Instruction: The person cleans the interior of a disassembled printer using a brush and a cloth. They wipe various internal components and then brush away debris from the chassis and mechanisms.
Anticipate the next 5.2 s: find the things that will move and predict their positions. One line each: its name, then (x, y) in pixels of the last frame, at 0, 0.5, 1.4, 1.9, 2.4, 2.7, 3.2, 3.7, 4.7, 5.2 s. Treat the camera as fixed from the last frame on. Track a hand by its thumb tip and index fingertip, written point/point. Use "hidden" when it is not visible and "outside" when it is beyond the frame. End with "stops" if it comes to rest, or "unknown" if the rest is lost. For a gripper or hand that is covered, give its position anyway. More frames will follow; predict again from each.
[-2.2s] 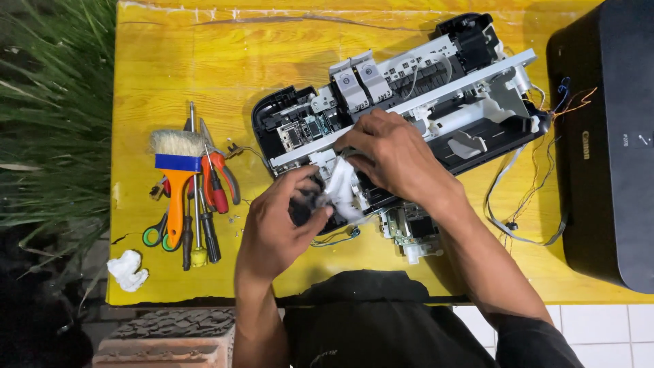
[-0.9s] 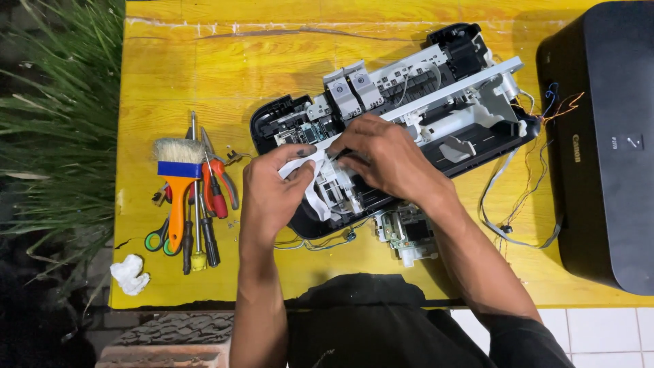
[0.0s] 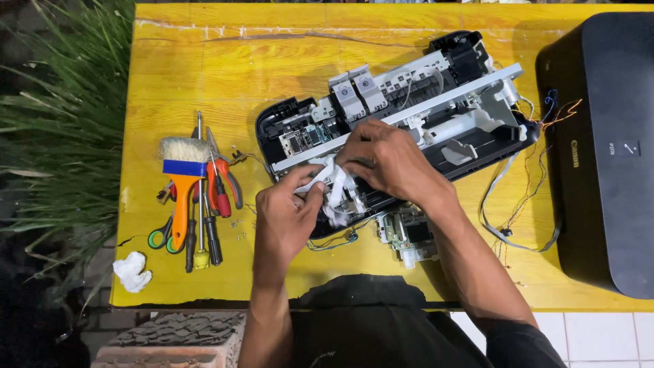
white flat ribbon cable: (332, 178) (341, 188) (341, 181) (345, 182) (339, 185) (340, 187) (342, 187) (339, 182) (325, 177) (334, 182)
left hand: (318, 190)/(322, 170) (331, 207)/(333, 189) (351, 190)/(339, 186) (346, 193)/(341, 193) (329, 186)/(335, 184) (327, 190)/(337, 181) (318, 200)/(327, 191) (310, 192)/(308, 175) (312, 164)/(312, 158) (324, 175)/(324, 171)
right hand: (340, 165)/(340, 160) (346, 172)/(343, 167) (345, 172)/(352, 172) (352, 184)/(350, 172) (353, 182)/(345, 171) (357, 178)/(343, 173) (359, 179)/(348, 172) (338, 165)/(337, 162) (331, 166)/(331, 167) (339, 166)/(336, 160)

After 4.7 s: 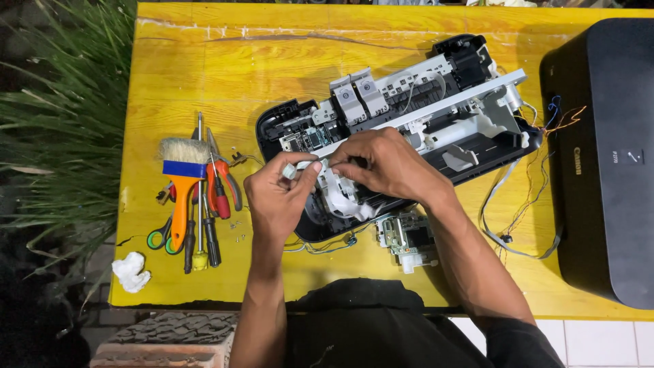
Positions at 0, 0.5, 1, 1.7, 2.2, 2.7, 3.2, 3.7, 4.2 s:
white flat ribbon cable: (327, 181) (335, 186) (331, 198) (341, 195) (334, 185) (319, 163) (310, 157) (311, 159) (305, 160)
left hand: (314, 168)/(315, 162) (326, 179)/(326, 175) (321, 203)/(334, 189) (339, 201)/(341, 213) (326, 200)/(329, 209) (307, 164)/(311, 173) (294, 148)/(292, 147) (304, 152)/(307, 146) (295, 161)/(298, 148)
right hand: (333, 170)/(333, 170) (342, 170)/(339, 164) (340, 177)/(341, 174) (343, 179)/(337, 169) (374, 150)/(370, 143) (374, 151)/(370, 146) (341, 163)/(331, 161) (334, 166)/(327, 160) (330, 169)/(323, 162)

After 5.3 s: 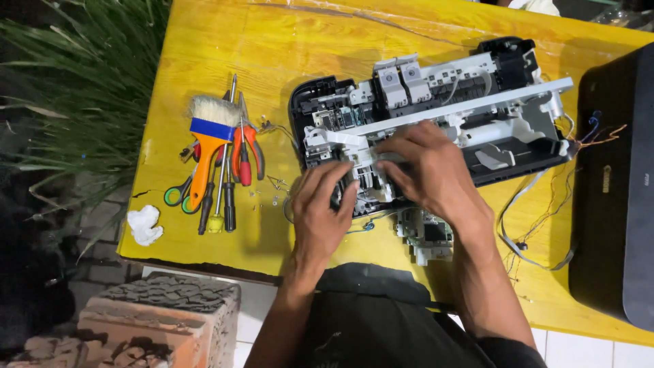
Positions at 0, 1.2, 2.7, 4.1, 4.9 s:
orange-handled paintbrush: (208, 146) (208, 146) (208, 146) (267, 186) (364, 181)
left hand: (355, 182)/(353, 163) (356, 196)/(366, 183) (230, 181)/(217, 164) (262, 209)/(253, 201) (281, 191)/(276, 175)
right hand: (378, 164)/(373, 151) (424, 157)/(414, 155) (339, 238)/(335, 229) (260, 202)/(238, 185) (341, 188)/(355, 175)

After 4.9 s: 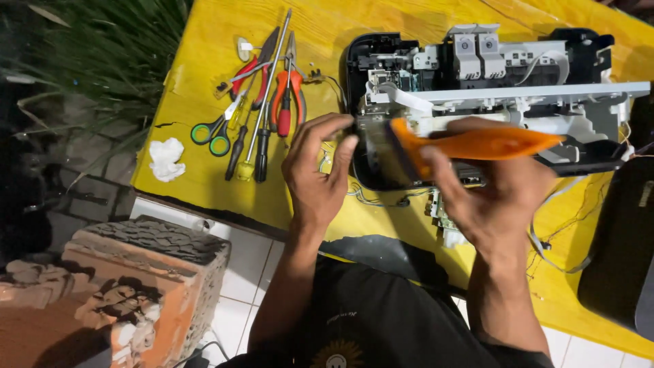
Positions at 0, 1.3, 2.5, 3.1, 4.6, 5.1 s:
orange-handled paintbrush: (445, 145) (498, 151) (390, 188) (400, 181) (398, 207) (412, 183)
left hand: (353, 140)/(347, 122) (334, 159)/(329, 136) (349, 163)/(337, 135) (349, 166)/(348, 145) (319, 175)/(307, 145) (320, 171)/(312, 142)
right hand: (429, 147)/(447, 135) (498, 149)/(537, 140) (382, 233)/(383, 218) (405, 218)/(400, 191) (421, 260)/(422, 231) (411, 232)/(420, 198)

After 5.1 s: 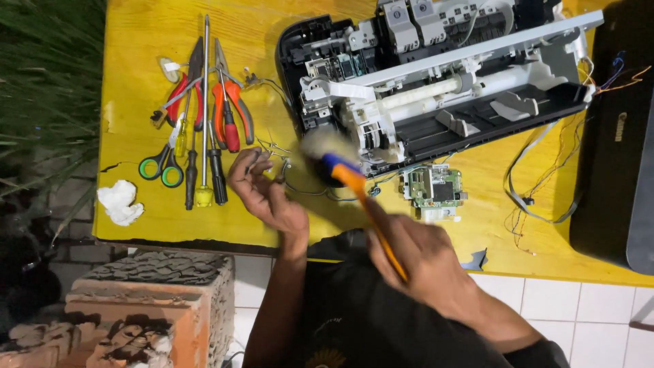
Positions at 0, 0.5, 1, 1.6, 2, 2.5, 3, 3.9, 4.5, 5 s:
orange-handled paintbrush: (358, 187) (352, 160) (330, 162) (313, 199) (344, 220) (529, 107) (492, 101) (549, 150) (517, 140) (440, 128)
left hand: (278, 184)/(258, 159) (286, 175)/(275, 152) (290, 170)/(290, 152) (286, 177)/(279, 158) (293, 173)/(291, 155) (384, 156)/(345, 112) (381, 154)/(350, 114) (383, 152)/(349, 115) (384, 149)/(349, 112) (358, 147)/(352, 130)
right hand: (373, 234)/(372, 200) (367, 207)/(353, 193) (323, 189)/(324, 178) (327, 224)/(330, 217) (359, 242)/(358, 240) (531, 161)/(532, 137) (498, 172)/(503, 128) (607, 204)/(614, 175) (526, 189)/(529, 175) (408, 156)/(416, 144)

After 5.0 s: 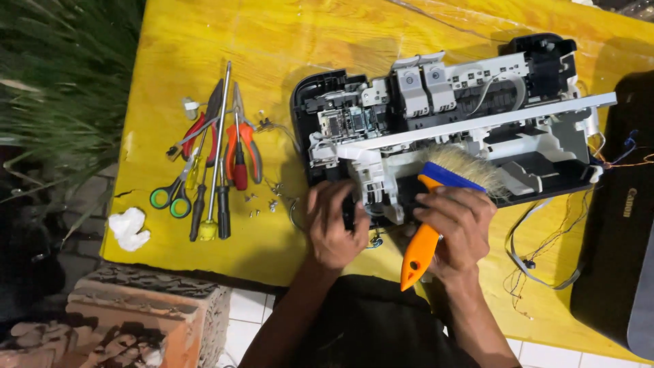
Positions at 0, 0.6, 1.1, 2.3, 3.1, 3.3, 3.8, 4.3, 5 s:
orange-handled paintbrush: (439, 202) (443, 214) (463, 231) (581, 214) (486, 199) (469, 188) (465, 196) (472, 194) (467, 225)
left hand: (359, 202)/(355, 185) (360, 211)/(347, 166) (359, 210)/(345, 167) (356, 203)/(345, 167) (357, 200)/(350, 169) (355, 199)/(358, 175) (334, 179)/(303, 153) (330, 173)/(314, 150) (332, 176)/(314, 148)
right hand: (406, 228)/(415, 213) (413, 229)/(418, 217) (462, 259)/(454, 217) (547, 229)/(573, 211) (481, 192)/(474, 201) (456, 185)/(459, 188) (455, 187)/(459, 188) (468, 188)/(462, 186) (447, 236)/(437, 220)

